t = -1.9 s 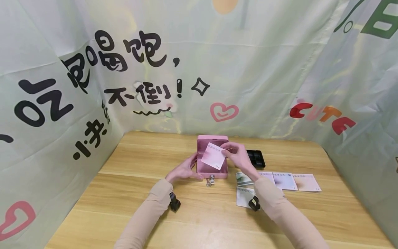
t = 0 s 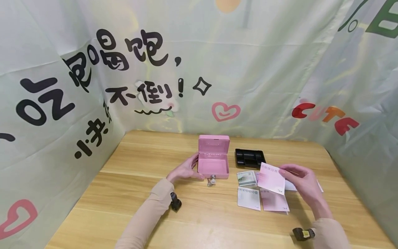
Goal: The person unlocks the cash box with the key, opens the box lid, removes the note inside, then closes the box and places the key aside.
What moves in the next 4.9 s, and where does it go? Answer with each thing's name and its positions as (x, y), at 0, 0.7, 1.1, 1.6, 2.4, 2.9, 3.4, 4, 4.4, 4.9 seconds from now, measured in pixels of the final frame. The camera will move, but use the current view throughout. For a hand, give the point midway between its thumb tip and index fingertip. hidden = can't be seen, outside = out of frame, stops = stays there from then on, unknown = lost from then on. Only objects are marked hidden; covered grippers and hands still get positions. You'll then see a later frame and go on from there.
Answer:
pink folded banknote: (272, 178) (292, 186) (301, 194) (303, 198) (301, 200) (301, 202) (300, 202) stops
right hand: (284, 171) (303, 179) (309, 184) (310, 188) (308, 190) (306, 192) (306, 192) (311, 191) (304, 183) (294, 171)

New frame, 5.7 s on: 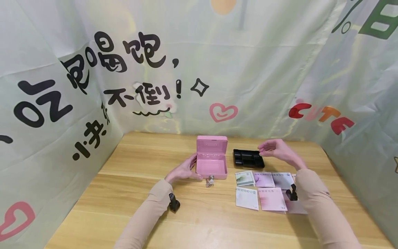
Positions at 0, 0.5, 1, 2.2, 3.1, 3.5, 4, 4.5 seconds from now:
right hand: (263, 152) (254, 152) (250, 157) (248, 161) (249, 160) (249, 160) (247, 161) (242, 162)

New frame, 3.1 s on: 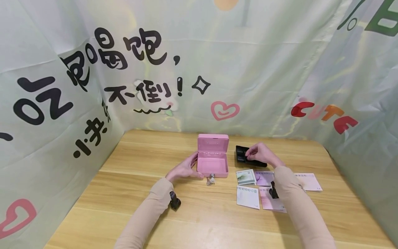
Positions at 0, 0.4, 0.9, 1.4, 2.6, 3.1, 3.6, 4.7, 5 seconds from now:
black coin tray: (251, 156) (251, 156) (249, 157) (244, 158) (223, 160) (217, 160) (214, 161) stops
right hand: (251, 159) (250, 159) (249, 160) (244, 161) (223, 164) (217, 163) (214, 164) stops

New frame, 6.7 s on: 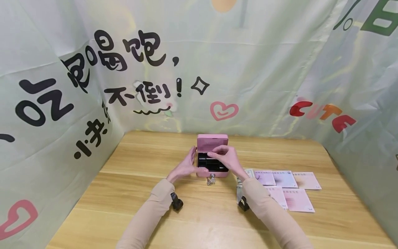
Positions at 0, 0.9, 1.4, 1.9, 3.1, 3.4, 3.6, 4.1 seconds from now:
left hand: (204, 158) (203, 144) (203, 145) (202, 151) (203, 164) stops
right hand: (214, 154) (228, 142) (227, 144) (231, 151) (232, 163) stops

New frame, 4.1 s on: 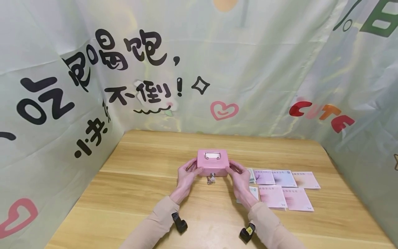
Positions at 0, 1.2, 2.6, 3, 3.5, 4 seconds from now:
right hand: (232, 165) (223, 179) (216, 182) stops

